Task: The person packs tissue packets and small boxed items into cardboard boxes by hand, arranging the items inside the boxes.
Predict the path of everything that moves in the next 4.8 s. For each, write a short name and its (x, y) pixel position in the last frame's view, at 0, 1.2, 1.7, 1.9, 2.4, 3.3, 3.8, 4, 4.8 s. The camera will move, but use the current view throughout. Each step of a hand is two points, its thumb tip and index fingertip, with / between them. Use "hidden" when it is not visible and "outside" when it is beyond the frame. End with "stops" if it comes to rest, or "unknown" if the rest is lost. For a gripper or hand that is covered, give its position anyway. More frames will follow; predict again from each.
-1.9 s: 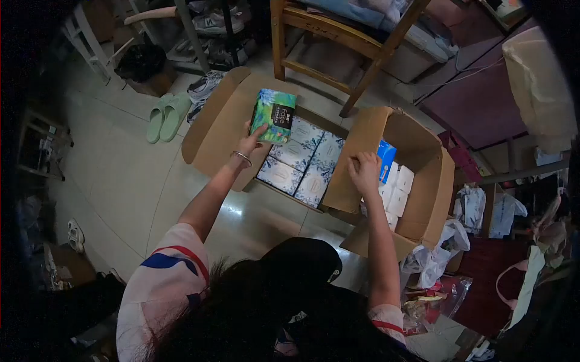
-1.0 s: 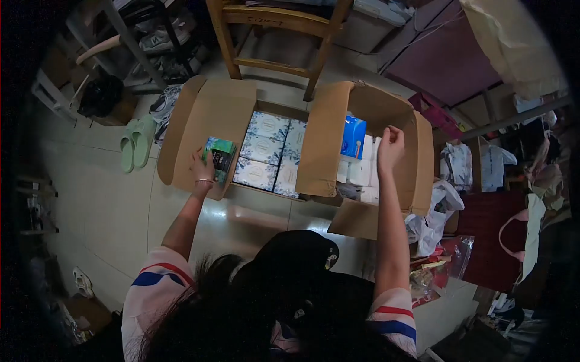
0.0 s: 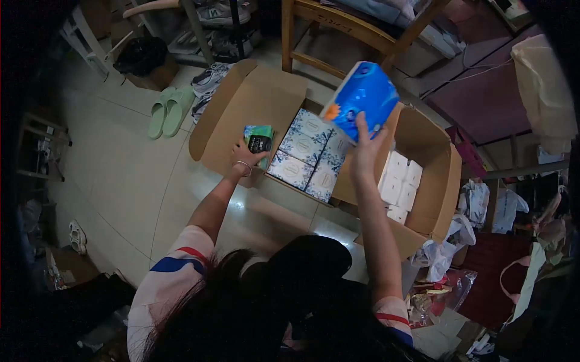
green patterned tissue pack: (258, 143) (308, 148) (306, 145) (311, 144) (305, 142) stops
blue tissue pack: (362, 101) (296, 170) stops
white tissue pack: (396, 214) (396, 214) (396, 214) (396, 214) (399, 215) (386, 107) (313, 112) stops
left hand: (267, 155)/(241, 134) (295, 155)/(308, 135) (287, 171)/(316, 136) (288, 175)/(322, 141) unknown
right hand: (361, 114)/(376, 116) (342, 194)/(342, 184) (418, 184)/(416, 183) (405, 193)/(409, 192) (388, 218)/(402, 208) (404, 137)/(423, 104) (327, 132)/(336, 106) (332, 132)/(329, 108) (381, 193)/(382, 180)

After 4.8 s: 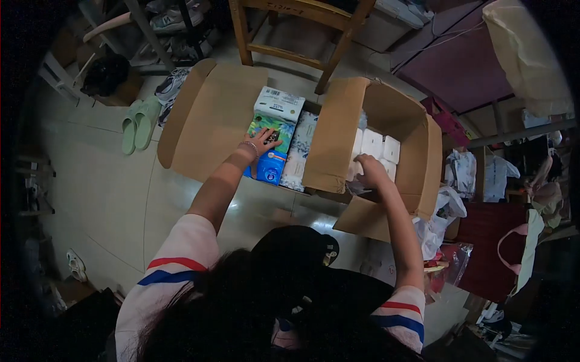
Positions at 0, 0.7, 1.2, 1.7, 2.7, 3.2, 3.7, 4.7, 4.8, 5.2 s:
white tissue pack: (355, 170) (358, 164) (390, 141) (274, 110) (270, 127) stops
white tissue pack: (367, 169) (367, 169) (367, 169) (367, 169) (367, 169) (361, 171) (396, 124) (312, 124) stops
left hand: (250, 177)/(282, 142) (249, 178)/(280, 141) (241, 123)/(243, 108) (244, 103)/(250, 98) (251, 119)/(252, 123) (287, 148)/(281, 136) (329, 184)/(330, 162) (329, 202)/(326, 170) (329, 203)/(324, 169) (325, 182)/(323, 169)
right hand: (358, 175)/(357, 161) (343, 167)/(340, 157) (398, 159)/(417, 121) (279, 115)/(300, 102) (381, 107)/(385, 96) (354, 172)/(374, 161) (406, 133)/(432, 122) (306, 137)/(318, 139) (305, 137)/(322, 142) (318, 97)/(314, 90)

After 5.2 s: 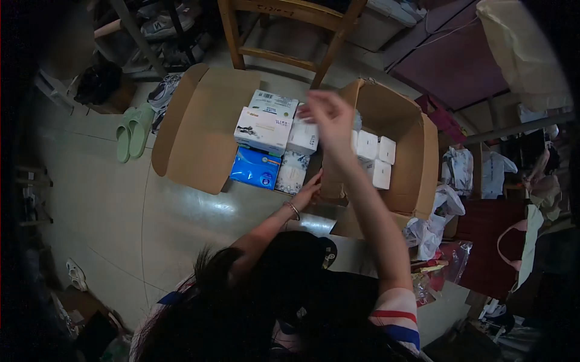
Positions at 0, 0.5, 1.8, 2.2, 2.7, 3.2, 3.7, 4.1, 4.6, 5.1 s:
white tissue pack: (264, 129) (264, 129) (264, 129) (264, 129) (264, 129) (264, 129) (264, 129) (263, 126) (283, 107) (264, 125)
white tissue pack: (354, 142) (359, 143) (288, 175) (304, 163) (297, 164) (295, 159) (294, 176) (293, 168) stops
left hand: (321, 185)/(319, 172) (336, 194)/(320, 169) (345, 204)/(338, 181) (291, 163)/(291, 167) (288, 183)/(291, 172) (299, 169)/(309, 153) (309, 164)/(314, 148) (268, 149)/(286, 109) (271, 125)/(288, 87) (278, 145)/(290, 108)
right hand: (310, 101)/(306, 94) (347, 148)/(350, 133) (288, 182)/(314, 164) (290, 182)/(317, 170) (287, 187)/(302, 178) (292, 196)/(290, 186) (327, 171)/(329, 156) (323, 172)/(325, 158) (323, 170)/(326, 160) (324, 167)/(328, 154)

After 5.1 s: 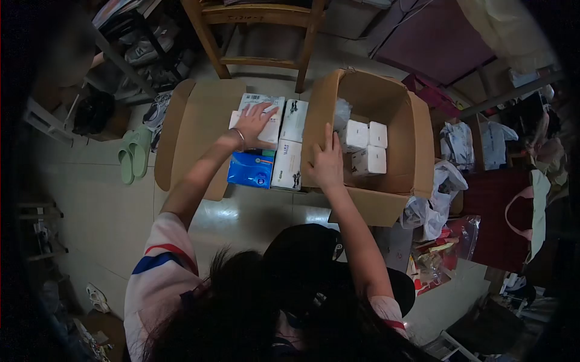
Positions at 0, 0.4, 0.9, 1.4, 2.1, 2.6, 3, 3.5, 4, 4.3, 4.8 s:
white tissue pack: (370, 161) (368, 160) (363, 164) (344, 107) (252, 159) stops
white tissue pack: (356, 136) (356, 136) (356, 136) (356, 136) (356, 136) (356, 136) (356, 134) (377, 124) (298, 86) (298, 111) (298, 115)
deep cardboard box: (372, 142) (374, 138) (371, 135) (354, 154) (354, 154) (368, 142) (378, 135) (376, 140) (371, 138) stops
left hand: (270, 144)/(275, 108) (339, 151)/(330, 127) (340, 151)/(331, 129) (267, 109)/(288, 107) (226, 154)/(225, 155) (345, 150)/(342, 133) (337, 158)/(344, 141) (341, 158)/(343, 136) (269, 154)/(266, 135) stops
right hand: (317, 158)/(318, 145) (375, 142)/(387, 139) (364, 161)/(384, 143) (380, 118)/(388, 89) (266, 165)/(277, 156) (379, 94)/(379, 93) (353, 149)/(363, 119) (384, 136)/(398, 108) (284, 104)/(315, 103) (282, 130)/(309, 122) (361, 86)/(371, 82)

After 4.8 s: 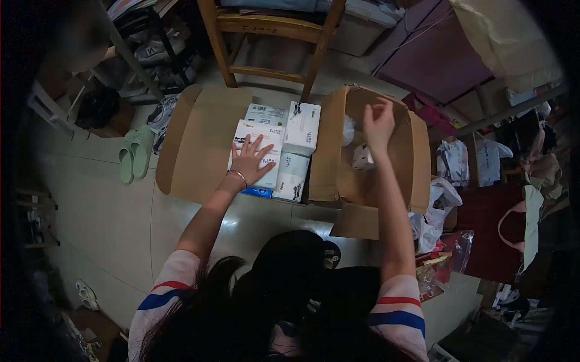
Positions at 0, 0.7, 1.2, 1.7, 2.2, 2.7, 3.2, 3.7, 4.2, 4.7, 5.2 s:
white tissue pack: (363, 157) (370, 156) (272, 67) (255, 105) (250, 106) (260, 106) (265, 106) stops
flat grey wipes packet: hidden hidden hidden hidden hidden hidden hidden (351, 208) (384, 179) (313, 170) (300, 175)
right hand: (366, 105)/(376, 101) (371, 148)/(384, 140) (291, 68)/(301, 62) (271, 97)/(278, 94) (262, 117)/(264, 86) (273, 124)/(278, 89) (411, 124)/(413, 118) (335, 207)/(332, 200) (409, 173)/(405, 174) (316, 167)/(310, 159) (302, 178)/(296, 176)

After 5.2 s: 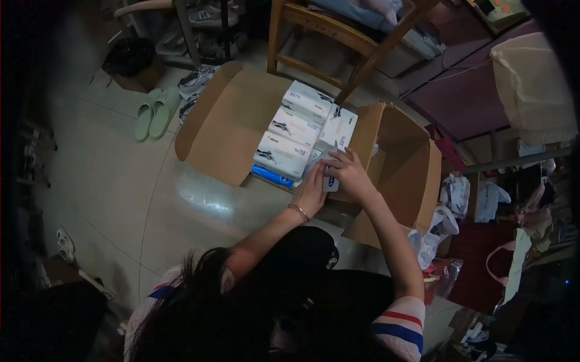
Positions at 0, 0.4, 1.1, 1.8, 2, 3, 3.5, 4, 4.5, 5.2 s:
white tissue pack: (337, 129) (337, 129) (337, 129) (337, 129) (339, 134) (336, 132) (335, 131) (343, 128) (335, 131) (420, 145)
left hand: (323, 190)/(321, 163) (279, 196)/(276, 187) (275, 183)/(274, 181) (351, 130)/(364, 106) (331, 141)/(363, 107) (349, 134)/(359, 113) (307, 125)/(309, 125) (367, 118)/(358, 119) (340, 132)/(325, 132) (391, 165)/(393, 141)
right hand: (335, 175)/(329, 172) (391, 202)/(388, 190) (391, 207)/(388, 203) (405, 219)/(404, 216) (411, 228)/(410, 225) (404, 227)/(406, 219) (331, 120)/(360, 124) (354, 116)/(375, 120) (337, 133)/(348, 133) (430, 157)/(430, 143)

